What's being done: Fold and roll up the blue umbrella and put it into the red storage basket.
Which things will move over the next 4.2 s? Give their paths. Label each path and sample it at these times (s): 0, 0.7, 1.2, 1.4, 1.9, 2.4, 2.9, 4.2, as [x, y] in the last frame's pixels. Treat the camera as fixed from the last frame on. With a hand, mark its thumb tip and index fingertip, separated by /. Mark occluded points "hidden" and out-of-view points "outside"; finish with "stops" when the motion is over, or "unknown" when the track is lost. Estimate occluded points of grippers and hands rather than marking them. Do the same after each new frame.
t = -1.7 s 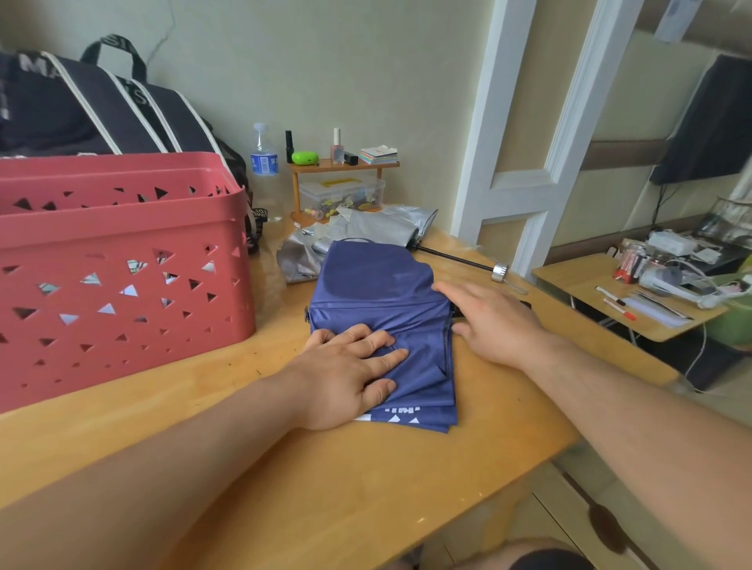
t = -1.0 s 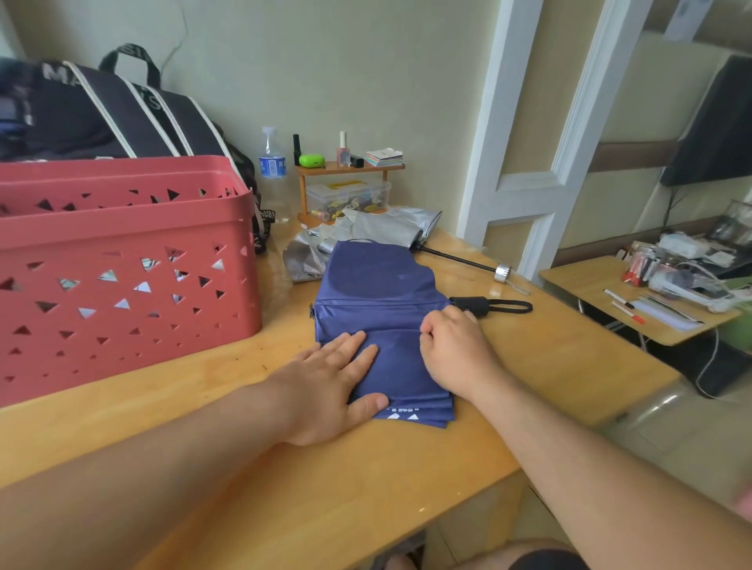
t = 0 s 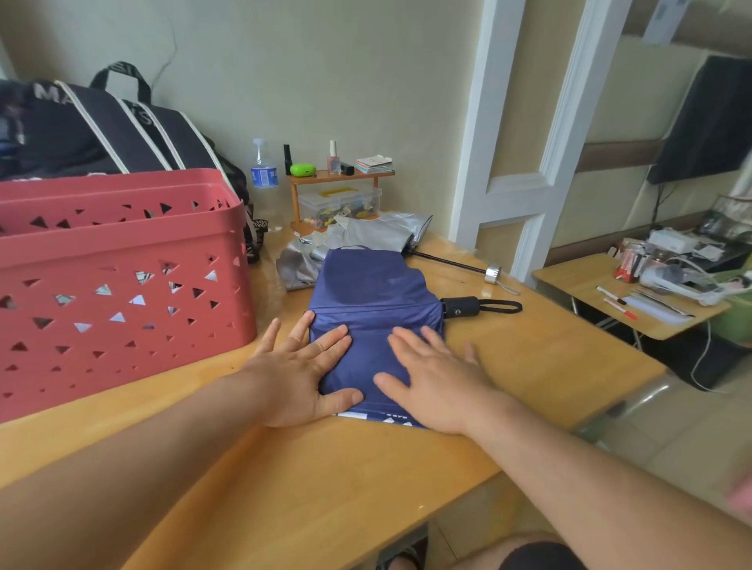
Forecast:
left hand: [362, 393]/[351, 334] [356, 260]/[329, 241] [335, 223]/[334, 226] [330, 245]/[330, 246] [332, 312]/[328, 315] [328, 333]/[343, 288] [358, 232]/[332, 230] [338, 270]/[340, 269]
right hand: [378, 371]/[390, 335] [391, 374]/[393, 334] [391, 373]/[393, 335] [389, 374]/[392, 336] [392, 374]/[394, 333] [390, 375]/[391, 333] [390, 376]/[393, 334] [384, 343]/[424, 322]

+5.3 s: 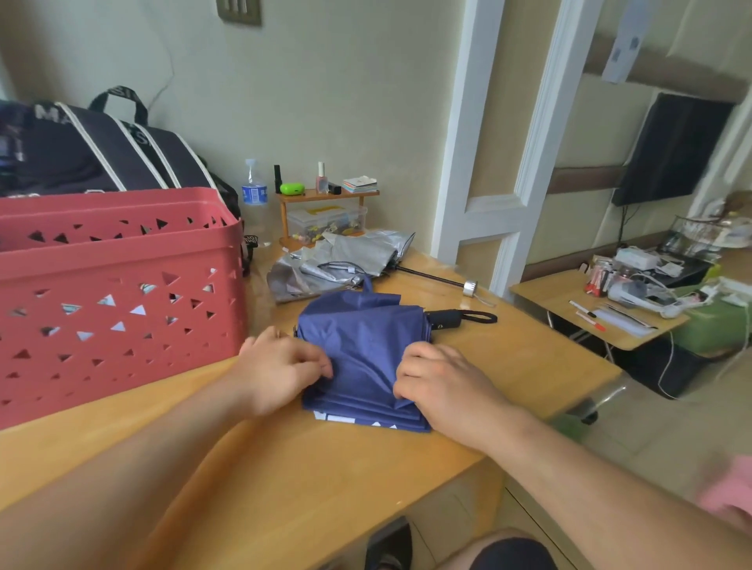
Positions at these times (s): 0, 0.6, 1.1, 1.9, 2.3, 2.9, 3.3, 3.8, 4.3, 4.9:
left hand: [320, 363]/[332, 374] [373, 376]/[362, 341] [343, 377]/[323, 374] [333, 403]/[332, 355] [332, 301]/[324, 301] [344, 290]/[331, 290] [331, 250]/[328, 267] [349, 257]/[349, 265] [345, 291]/[334, 275] [342, 359]/[339, 331]
right hand: [429, 404]/[404, 399] [427, 377]/[398, 392] [376, 377]/[396, 344] [336, 385]/[339, 354] [385, 386]/[393, 344] [384, 387]/[392, 343] [383, 388]/[386, 347] stops

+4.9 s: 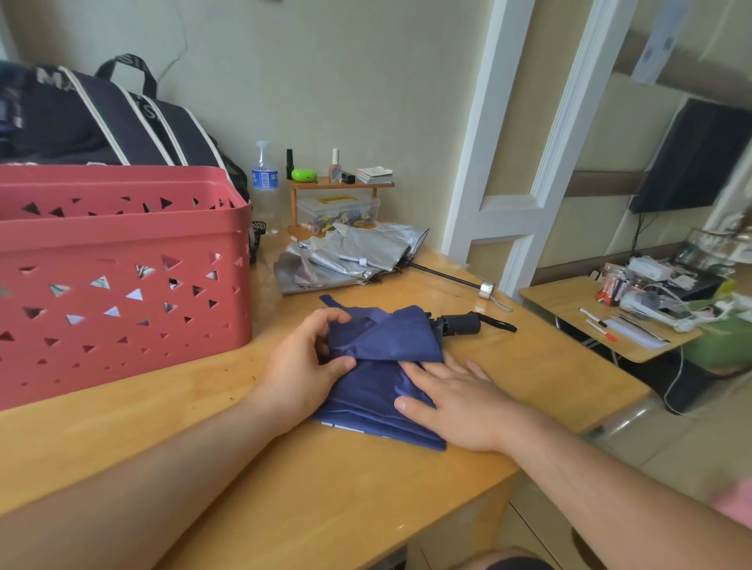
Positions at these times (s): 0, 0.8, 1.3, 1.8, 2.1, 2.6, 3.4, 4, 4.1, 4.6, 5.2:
blue folding umbrella: [380, 347] [379, 354] [378, 358] [376, 356] [376, 354] [383, 359] [380, 363] [388, 362] stops
left hand: [352, 360]/[350, 330] [322, 345]/[322, 330] [332, 356]/[330, 343] [343, 379]/[333, 372] [335, 354]/[305, 369] [339, 336]/[345, 323] [322, 360]/[315, 311] [358, 377]/[366, 350] [354, 387]/[377, 351] [350, 415]/[384, 397] [358, 337]/[390, 325]
right hand: [397, 396]/[397, 349] [425, 378]/[442, 342] [418, 370]/[429, 365] [416, 354]/[406, 353] [424, 381]/[406, 373] [426, 392]/[432, 381] [435, 380]/[432, 348] [426, 390]/[419, 399] [431, 394]/[419, 394] [408, 383]/[398, 358] [404, 388]/[395, 362]

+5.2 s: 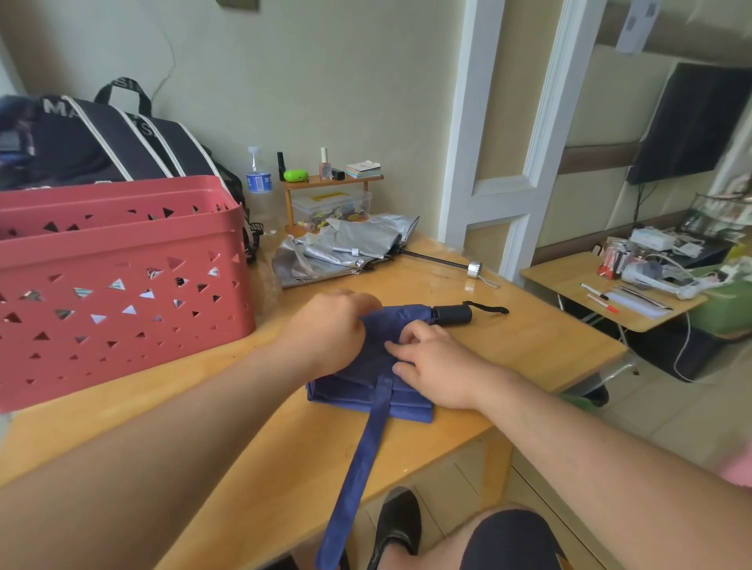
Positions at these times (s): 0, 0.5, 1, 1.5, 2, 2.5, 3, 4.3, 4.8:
blue folding umbrella: [376, 338] [374, 334] [376, 344] [384, 350] [385, 345] [379, 342] [371, 342] [370, 268] [356, 262]
left hand: [347, 318]/[377, 306] [376, 367]/[378, 332] [379, 314]/[365, 311] [398, 334]/[385, 308] [400, 344]/[390, 311] [402, 352]/[362, 316] [390, 357]/[339, 335] [325, 277]/[310, 263] [331, 294]/[302, 268]
right hand: [394, 362]/[386, 340] [388, 330]/[371, 336] [407, 345]/[400, 341] [432, 340]/[409, 323] [431, 324]/[412, 295] [363, 308]/[376, 315] [376, 349]/[406, 327] [397, 275]/[418, 264] [394, 252]/[402, 229]

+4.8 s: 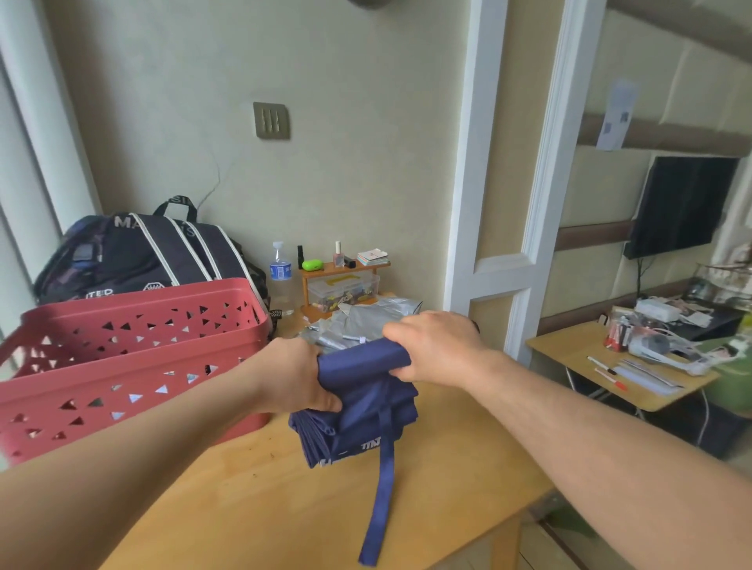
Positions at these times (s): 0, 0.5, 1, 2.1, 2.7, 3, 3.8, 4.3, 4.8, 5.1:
blue folding umbrella: [360, 376] [365, 388] [362, 385] [370, 387] [368, 385] [362, 372] [366, 362] [361, 356] [373, 370] [367, 368]
left hand: [338, 405]/[314, 381] [356, 397]/[353, 360] [322, 393]/[320, 381] [354, 398]/[352, 372] [337, 391]/[327, 387] [345, 405]/[326, 389] [321, 364]/[327, 350] [327, 355]/[327, 349] [335, 397]/[338, 383] [346, 375]/[350, 358]
right hand: [392, 366]/[399, 347] [394, 395]/[395, 374] [376, 397]/[368, 358] [402, 408]/[407, 391] [394, 402]/[383, 370] [378, 375]/[386, 343] [395, 388]/[409, 370] [370, 373]/[376, 341] [388, 370]/[402, 355] [385, 372]/[388, 361]

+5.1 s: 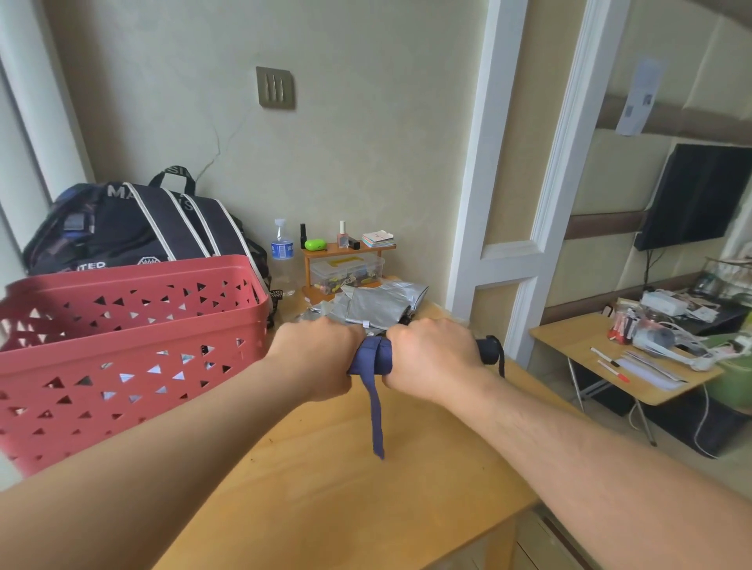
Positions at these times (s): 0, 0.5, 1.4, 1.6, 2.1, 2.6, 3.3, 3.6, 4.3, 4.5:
blue folding umbrella: [372, 355] [368, 351] [392, 319] [403, 319] [398, 331] [382, 362] [371, 355] [387, 359] [380, 364] [375, 366]
left hand: [351, 361]/[355, 343] [335, 344]/[331, 343] [382, 351]/[402, 360] [380, 359]/[402, 371] [377, 375]/[385, 372] [365, 373]/[367, 367] [366, 353]/[360, 363] [356, 357]/[365, 352] [368, 353]/[363, 350] [364, 356]/[351, 349]
right hand: [392, 359]/[395, 348] [382, 367]/[396, 346] [404, 333]/[419, 316] [420, 333]/[433, 318] [411, 353]/[424, 339] [378, 386]/[391, 384] [370, 377]/[375, 349] [381, 367]/[379, 367] [370, 368]/[368, 384] [363, 371]/[364, 387]

